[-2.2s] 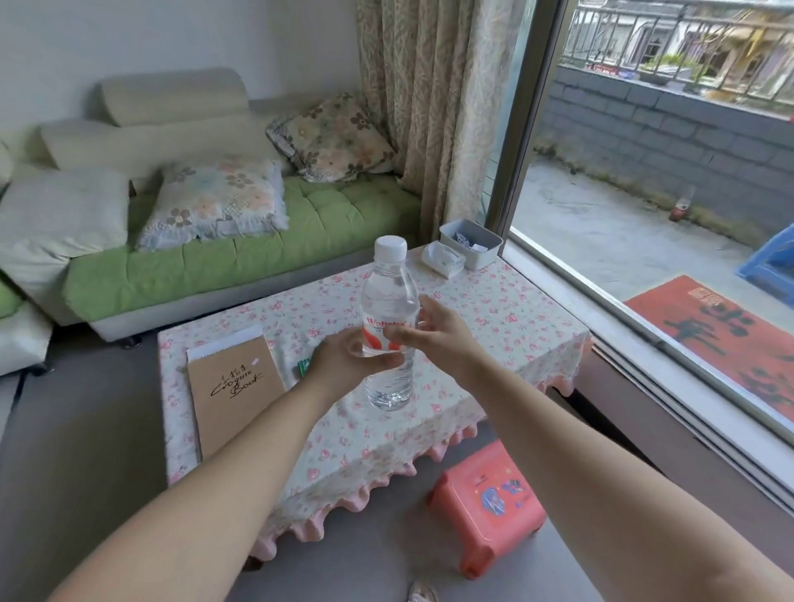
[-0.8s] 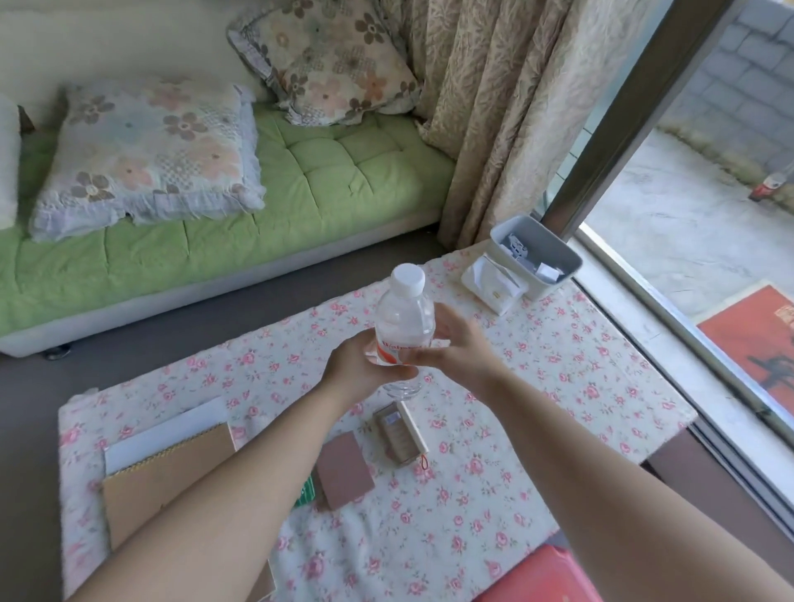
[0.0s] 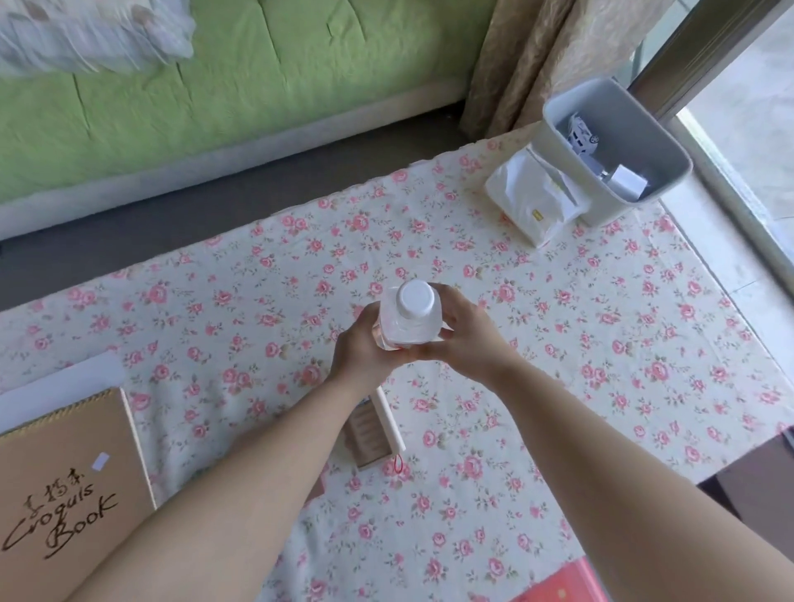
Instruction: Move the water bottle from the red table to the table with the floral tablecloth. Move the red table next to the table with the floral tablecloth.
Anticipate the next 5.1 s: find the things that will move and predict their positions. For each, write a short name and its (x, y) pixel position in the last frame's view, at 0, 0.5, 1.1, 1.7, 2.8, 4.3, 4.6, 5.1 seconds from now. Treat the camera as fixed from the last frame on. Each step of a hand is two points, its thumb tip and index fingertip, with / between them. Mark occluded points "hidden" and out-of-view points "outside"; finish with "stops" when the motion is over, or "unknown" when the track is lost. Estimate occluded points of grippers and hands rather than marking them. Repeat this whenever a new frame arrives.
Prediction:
left hand: (432, 347)/(395, 304) (432, 349)/(391, 309) (379, 391)/(352, 350) outside/(456, 564) unknown
right hand: (399, 352)/(414, 288) (408, 349)/(415, 286) (418, 382)/(442, 351) outside unknown

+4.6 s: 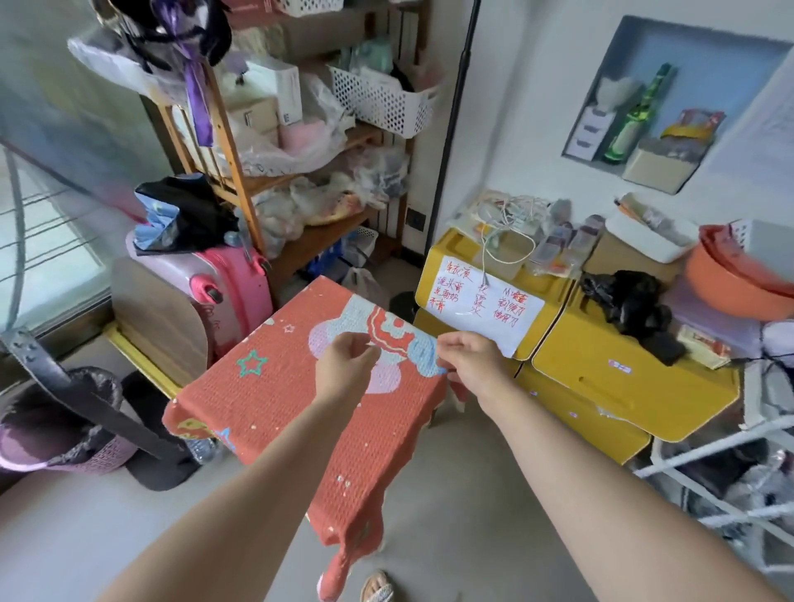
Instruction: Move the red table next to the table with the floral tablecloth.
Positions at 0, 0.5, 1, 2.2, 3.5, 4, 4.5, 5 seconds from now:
small table with red cartoon cloth: (316, 391) (316, 391) (316, 391) (341, 383) (333, 547) outside outside hidden
left hand: (373, 343)/(369, 335) (319, 298)/(313, 295) (314, 337)/(307, 340) (273, 432)/(266, 451) outside outside unknown
right hand: (434, 340)/(434, 343) (387, 286)/(385, 287) (378, 299)/(376, 302) (368, 320)/(383, 315) (277, 398)/(296, 381) outside/(201, 596) outside unknown

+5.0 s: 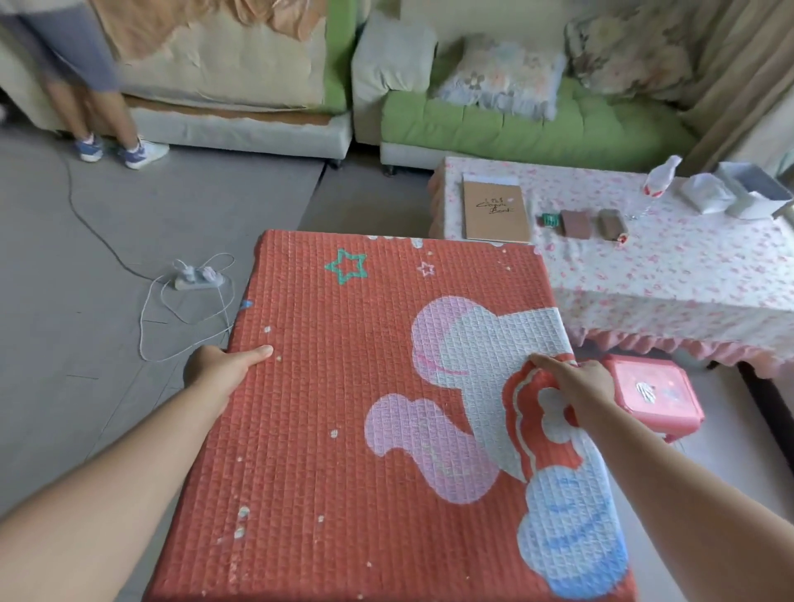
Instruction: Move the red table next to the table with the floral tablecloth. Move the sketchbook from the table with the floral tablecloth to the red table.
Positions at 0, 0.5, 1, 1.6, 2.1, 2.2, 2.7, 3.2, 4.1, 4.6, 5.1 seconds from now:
small table with red cartoon cloth: (399, 403) (330, 291) (325, 213) (334, 175) (347, 188) (350, 191) (363, 203) (370, 209) stops
left hand: (275, 348)/(251, 364) (228, 242)/(209, 258) (246, 172)/(227, 184) (270, 145)/(259, 149) (292, 168)/(283, 176) (296, 174)/(287, 180) (313, 185)/(305, 188) (321, 189)/(311, 196) (364, 151)/(356, 152) (431, 156)/(430, 159) (467, 192)/(463, 195)
right hand: (529, 351)/(548, 378) (432, 252)/(450, 277) (409, 185)/(425, 206) (401, 158)/(418, 175) (407, 173)/(418, 190) (409, 178)/(419, 192) (418, 191)/(428, 205) (425, 197)/(437, 210) (430, 172)/(443, 173) (490, 184)/(497, 188) (526, 207)/(531, 211)

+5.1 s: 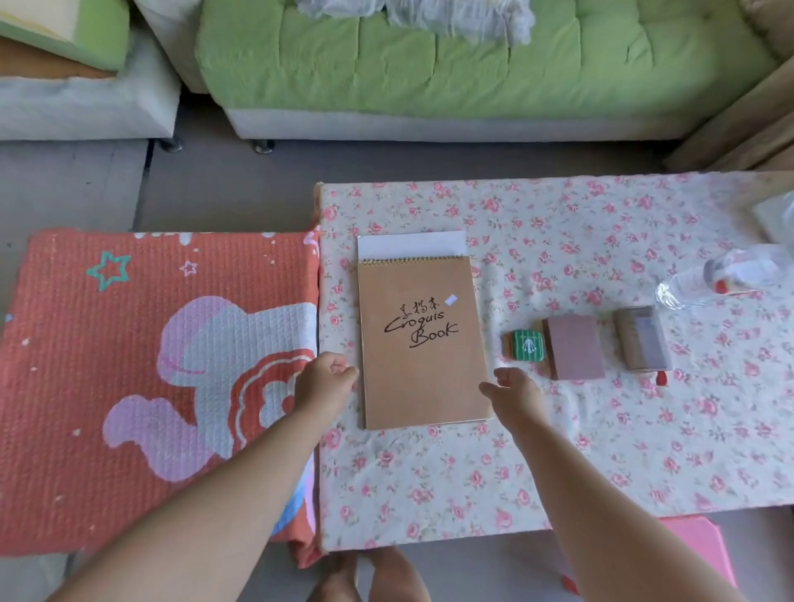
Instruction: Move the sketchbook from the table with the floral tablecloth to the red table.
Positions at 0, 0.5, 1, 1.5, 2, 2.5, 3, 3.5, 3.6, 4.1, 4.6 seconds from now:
brown spiral sketchbook: (421, 335) (421, 335) (422, 339) (410, 329) (234, 338) (143, 366) (166, 371) (146, 371) (134, 377) stops
left hand: (352, 369)/(347, 362) (372, 361)/(366, 373) (368, 363)/(368, 369) (336, 353)/(343, 357) (147, 370)/(146, 377) (68, 398)/(65, 407) (91, 404)/(101, 403) (72, 419)/(83, 423) (73, 417)/(77, 408) (103, 463)/(116, 436) outside/(315, 583)
right hand: (482, 385)/(495, 370) (477, 364)/(489, 353) (476, 375)/(473, 370) (475, 371)/(471, 362) (307, 390)/(301, 383) (211, 405)/(210, 398) (224, 408)/(228, 406) (203, 426)/(210, 423) (193, 440)/(186, 442) (191, 500)/(233, 470) outside

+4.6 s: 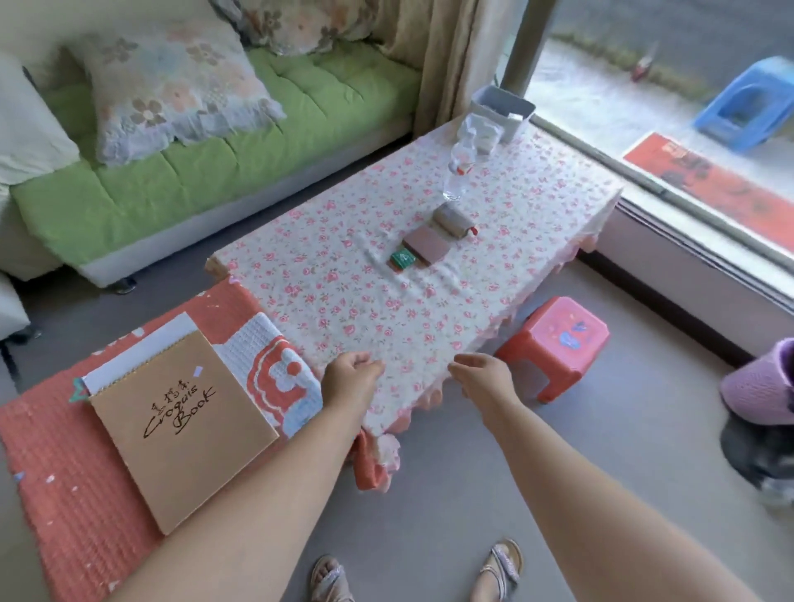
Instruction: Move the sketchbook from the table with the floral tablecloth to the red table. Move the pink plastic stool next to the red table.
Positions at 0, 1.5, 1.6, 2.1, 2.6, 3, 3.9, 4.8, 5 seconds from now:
pink plastic stool: (561, 341) (561, 341) (561, 341) (561, 341) (561, 341) (556, 341) (618, 310) (694, 311) (674, 335)
left hand: (380, 359)/(368, 353) (667, 245)/(655, 245) (667, 245)/(653, 245) (672, 296)/(652, 300) (576, 334)/(559, 338) (553, 350)/(541, 362) (612, 317)/(608, 325) (715, 336)/(692, 344) (719, 377)/(686, 388)
right hand: (450, 368)/(453, 358) (724, 259)/(716, 259) (720, 252)/(710, 252) (702, 269)/(688, 268) (615, 303)/(607, 298) (585, 315)/(581, 313) (656, 286)/(650, 291) (746, 271)/(742, 277) (720, 285)/(704, 291)

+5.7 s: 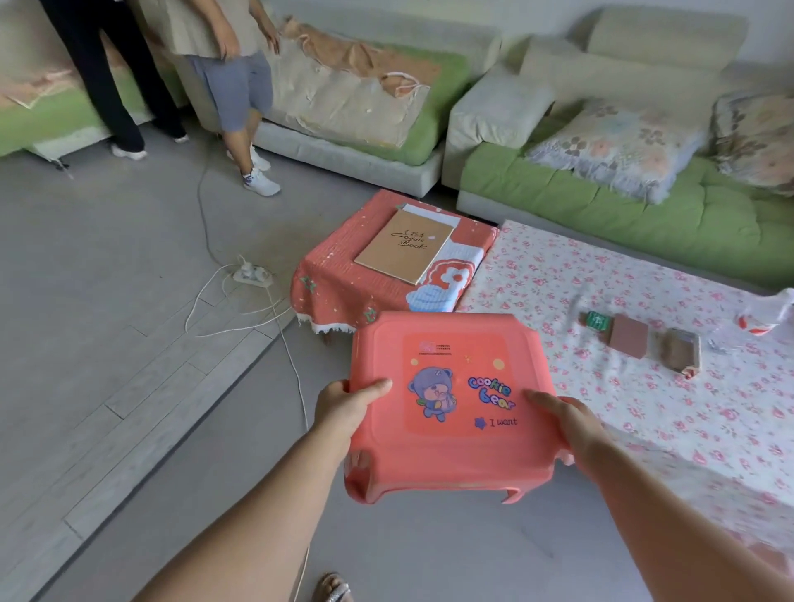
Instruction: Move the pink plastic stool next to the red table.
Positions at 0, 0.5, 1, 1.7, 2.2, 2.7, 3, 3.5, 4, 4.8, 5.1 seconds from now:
pink plastic stool: (452, 395) (349, 318) (345, 265) (331, 245) (307, 293) (330, 372) (331, 401) (330, 416) (328, 423) (288, 373) (288, 373)
left hand: (390, 383)/(379, 390) (304, 306)/(296, 312) (306, 251)/(300, 259) (306, 227)/(303, 233) (287, 278)/(287, 280) (305, 356)/(305, 355) (307, 385)/(307, 384) (306, 399)/(306, 396) (304, 409)/(303, 403) (282, 304)/(282, 304) (264, 233)/(277, 228)
right hand: (524, 396)/(524, 407) (422, 329)/(427, 343) (401, 279)/(407, 295) (377, 272)/(380, 285) (340, 320)/(342, 326) (356, 391)/(366, 400) (353, 416)/(365, 428) (347, 432)/(358, 443) (342, 441)/(353, 447) (311, 323)/(339, 332) (295, 261)/(302, 264)

